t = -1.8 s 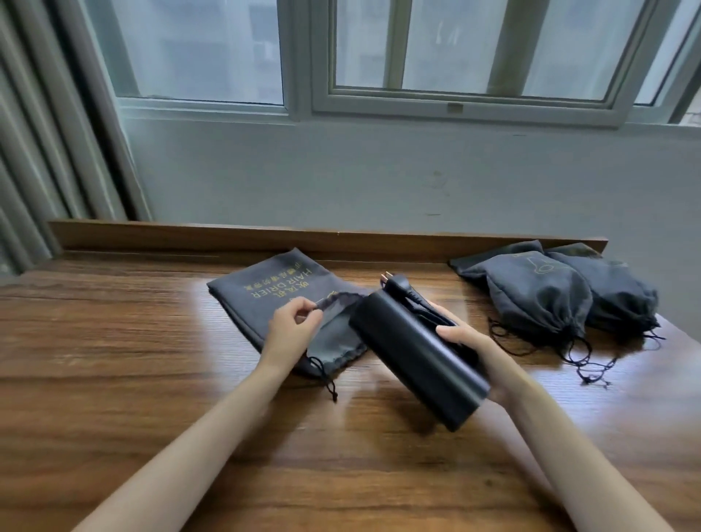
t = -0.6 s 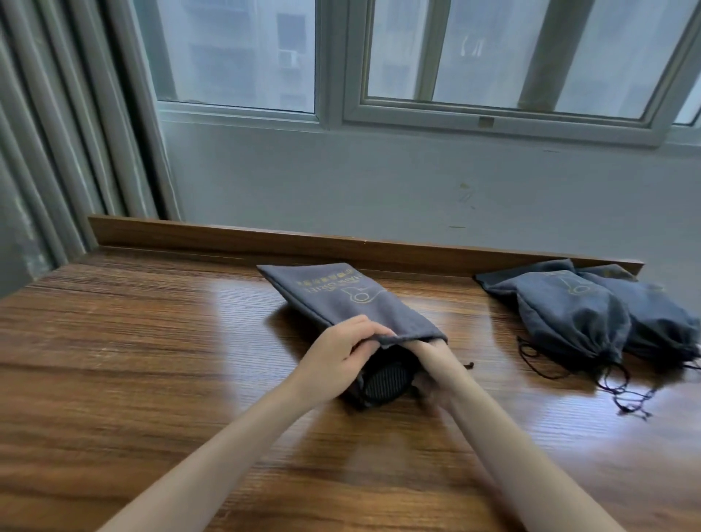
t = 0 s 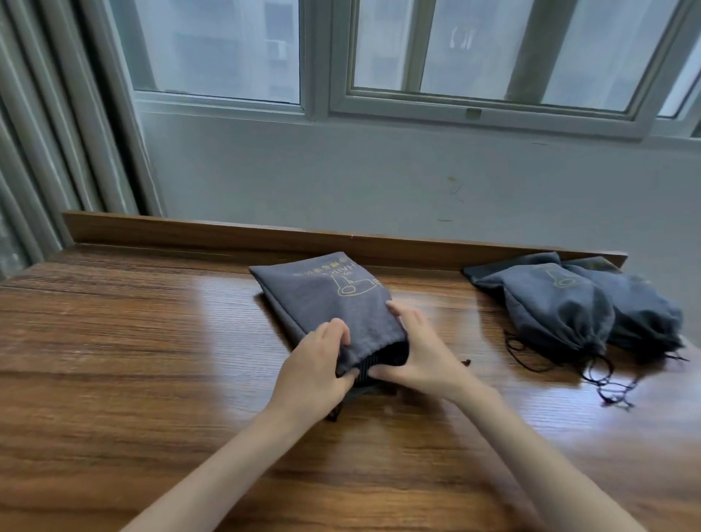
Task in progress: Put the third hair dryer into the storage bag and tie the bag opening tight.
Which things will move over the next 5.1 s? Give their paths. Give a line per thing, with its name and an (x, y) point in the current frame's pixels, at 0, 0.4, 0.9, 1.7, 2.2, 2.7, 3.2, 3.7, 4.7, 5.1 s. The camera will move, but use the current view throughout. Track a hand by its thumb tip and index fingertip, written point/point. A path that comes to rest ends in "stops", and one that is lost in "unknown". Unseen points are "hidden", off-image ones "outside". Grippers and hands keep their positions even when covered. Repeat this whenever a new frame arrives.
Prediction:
gray drawstring storage bag: (334, 310) (330, 306) (340, 313) (341, 329) (337, 326) (338, 324) (337, 325) (337, 326) (335, 321) (336, 320)
left hand: (355, 367)/(347, 345) (317, 353)/(309, 344) (315, 361)/(302, 370) (301, 386)/(281, 374) (224, 353)/(204, 386) (320, 385)/(300, 374) (310, 363)/(312, 390) (336, 406)/(360, 405) (341, 390)/(316, 401) (341, 401)/(319, 400)
right hand: (369, 374)/(384, 302) (358, 350)/(376, 310) (410, 351)/(415, 365) (400, 371)/(404, 369) (456, 362)/(476, 389) (373, 370)/(380, 362) (371, 359)/(381, 390) (364, 371)/(356, 392) (339, 373)/(325, 389) (339, 392)/(341, 403)

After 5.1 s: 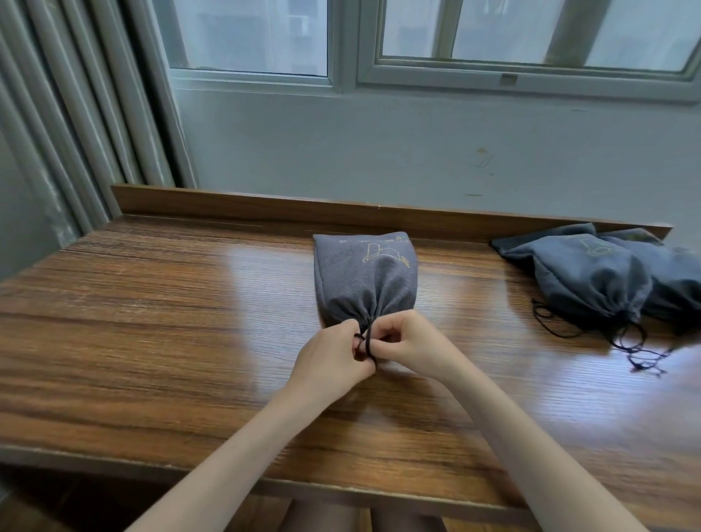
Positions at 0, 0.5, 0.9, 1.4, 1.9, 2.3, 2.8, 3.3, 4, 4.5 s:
gray drawstring storage bag: (366, 279) (366, 282) (366, 282) (366, 283) (364, 282) (366, 285) (367, 285) (388, 287) (495, 265) (498, 266)
left hand: (370, 354)/(350, 350) (353, 322)/(351, 340) (345, 321)/(343, 331) (345, 310)/(345, 339) (337, 306)/(339, 326) (328, 313)/(333, 331) (334, 276)/(326, 293) (362, 269)/(371, 279) (492, 266)/(479, 263) (491, 273)/(473, 269)
right hand: (368, 346)/(370, 354) (404, 320)/(403, 317) (409, 324)/(401, 319) (395, 324)/(402, 324) (396, 316)/(397, 334) (403, 336)/(413, 345) (405, 269)/(401, 294) (408, 276)/(408, 295) (518, 259)/(508, 268) (527, 274)/(542, 272)

